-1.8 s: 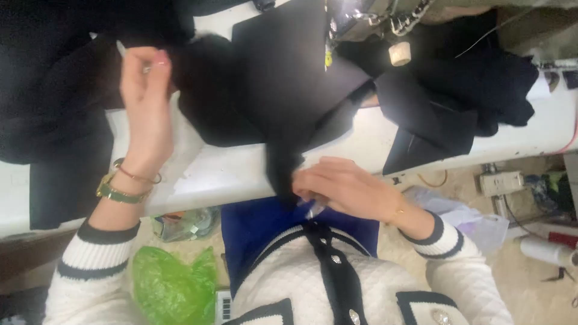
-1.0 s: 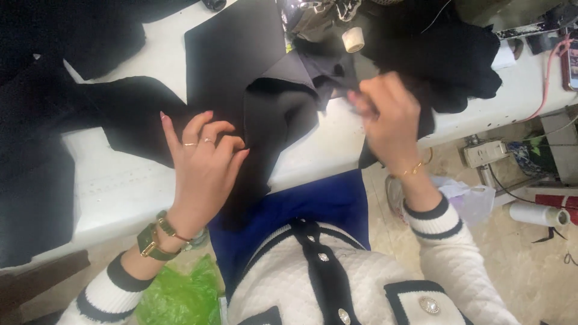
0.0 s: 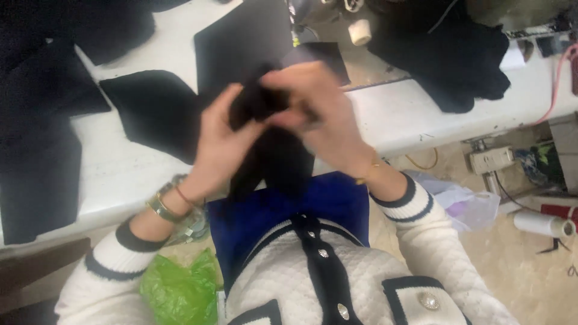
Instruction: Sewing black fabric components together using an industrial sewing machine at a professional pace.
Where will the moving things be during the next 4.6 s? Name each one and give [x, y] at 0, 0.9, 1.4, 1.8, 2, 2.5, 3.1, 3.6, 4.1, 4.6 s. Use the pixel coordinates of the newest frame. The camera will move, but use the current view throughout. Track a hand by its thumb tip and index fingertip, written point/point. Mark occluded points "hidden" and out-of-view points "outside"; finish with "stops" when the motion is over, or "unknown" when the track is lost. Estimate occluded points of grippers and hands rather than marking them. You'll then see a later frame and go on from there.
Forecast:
metal thread snips: [305, 113] [297, 159] [295, 160] [340, 116] [336, 109] [318, 109] [314, 111] [309, 110] [308, 113] [318, 104]
black fabric panel with dart: [271, 122] [265, 66] [264, 59] [262, 61] [265, 59] [263, 58] [262, 58] [261, 59] [260, 57] [259, 50]
left hand: [268, 115]/[260, 104] [273, 113]/[279, 89] [267, 97]/[280, 77] [302, 120]/[315, 116] [308, 119]/[315, 119] [301, 105]/[307, 112] [300, 103]/[306, 110] [301, 102]/[307, 111] [297, 101]/[304, 110] [289, 89]/[296, 97]
right hand: [269, 116]/[270, 81] [294, 153]/[281, 152] [298, 151]/[287, 149] [319, 102]/[321, 108] [314, 98]/[318, 104] [318, 95]/[326, 106] [315, 102]/[330, 114] [312, 96]/[321, 106] [306, 106]/[309, 103] [309, 100]/[321, 95]

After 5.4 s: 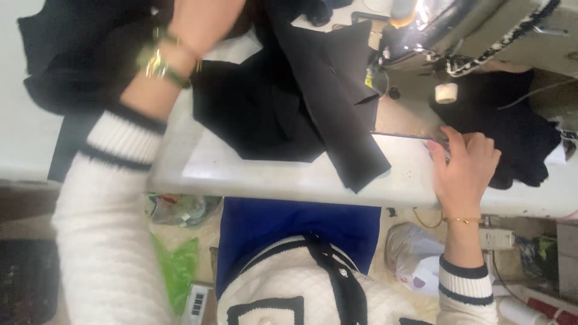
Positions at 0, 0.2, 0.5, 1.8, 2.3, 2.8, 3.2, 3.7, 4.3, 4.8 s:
metal thread snips: [454, 169] [467, 174] stops
black fabric panel with dart: [334, 95] [334, 95] [332, 101] [491, 128] [438, 125] [425, 117] stops
curved black fabric panel: [262, 113] [262, 113] [262, 113] [262, 113] [262, 113] [262, 118] [315, 179] [314, 154] [309, 150] [306, 152]
left hand: [267, 17]/[261, 13] [243, 60]/[237, 49] [245, 164]/[235, 145] [270, 161]/[263, 145] [265, 165]/[263, 153] [293, 178]/[288, 168] [229, 168]/[235, 147] [179, 73]/[198, 77] [237, 145]/[234, 127] [196, 97]/[184, 101]
right hand: [431, 141]/[446, 130] [409, 139]/[412, 125] [303, 124]/[315, 78] outside/[574, 117] [434, 145]/[445, 113] [322, 159]/[314, 149] [410, 145]/[413, 137] [342, 202]/[345, 182] [362, 190]/[364, 169] [373, 190]/[376, 168]

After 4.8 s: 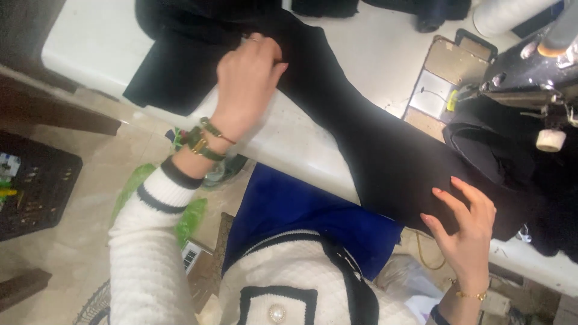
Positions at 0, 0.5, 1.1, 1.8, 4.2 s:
black fabric panel with dart: [492, 153] [492, 153] [492, 153] [492, 153] [510, 173]
curved black fabric panel: [384, 153] [371, 152] [391, 147] [403, 150] [358, 169]
left hand: [283, 65]/[272, 65] [277, 64]/[269, 62] [358, 164]/[373, 128] [363, 181]/[398, 146] [365, 101]/[363, 97]
right hand: [425, 213]/[435, 192] [399, 204]/[408, 181] [454, 186]/[472, 169] outside unknown

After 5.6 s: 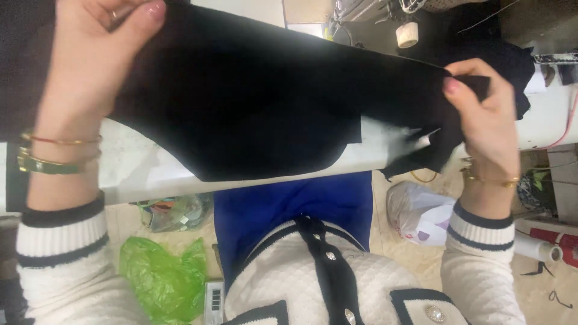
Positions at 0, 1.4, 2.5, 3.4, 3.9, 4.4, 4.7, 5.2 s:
black fabric panel with dart: [298, 77] [306, 106] [377, 237] [264, 220] [276, 210] stops
curved black fabric panel: [262, 153] [262, 153] [262, 153] [246, 132] outside hidden hidden hidden
black fabric sleeve piece: hidden hidden hidden [134, 1] [134, 1] [217, 85] [258, 125] [316, 109]
left hand: [165, 11]/outside [354, 220]/[339, 214] [237, 291]/[247, 280] [255, 147]/[242, 122] outside [88, 76]/[38, 53] [100, 64]/[69, 42] [248, 97]/[235, 73]
right hand: [443, 81]/[445, 75] [455, 104]/[442, 101] [454, 232]/[468, 219] [325, 241]/[304, 223] [188, 25]/[180, 12] unknown

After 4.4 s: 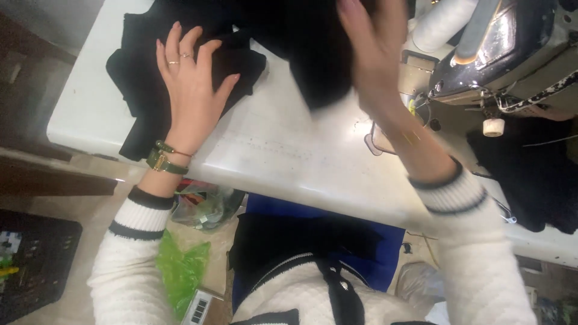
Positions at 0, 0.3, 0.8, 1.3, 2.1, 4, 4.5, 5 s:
black fabric sleeve piece: [317, 110] [333, 151] [387, 154] [380, 154] [329, 135] hidden hidden hidden
large black garment panel: [172, 77] [172, 77] [172, 77] [172, 77] [172, 77] [172, 77] [192, 72] [200, 78]
left hand: [234, 73]/[217, 49] [243, 68]/[238, 48] [337, 126]/[335, 105] [327, 103]/[319, 87] outside [284, 97]/[290, 85] [138, 58]/[115, 37] [155, 87]/[161, 76]

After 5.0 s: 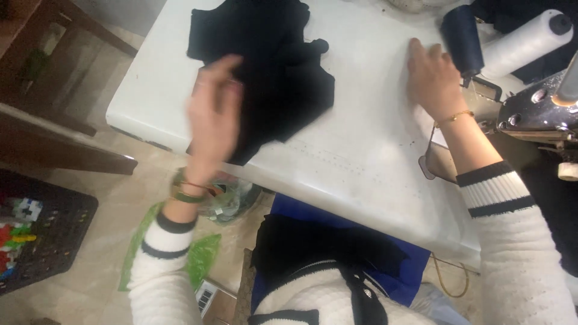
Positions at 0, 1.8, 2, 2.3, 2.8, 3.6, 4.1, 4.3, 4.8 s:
large black garment panel: [262, 77] [296, 49] [291, 51] [341, 69] [464, 113] [409, 163] [404, 156] [394, 146] [378, 135]
left hand: [233, 86]/[239, 75] [298, 127]/[294, 111] [299, 126]/[297, 114] [288, 111]/[287, 99] [238, 62]/[224, 37] [381, 146]/[393, 129] [397, 90]/[392, 83] [359, 82]/[365, 56] [316, 141]/[324, 130]
right hand: [416, 62]/[414, 52] [272, 13]/[254, 9] [258, 24]/[249, 31] unknown

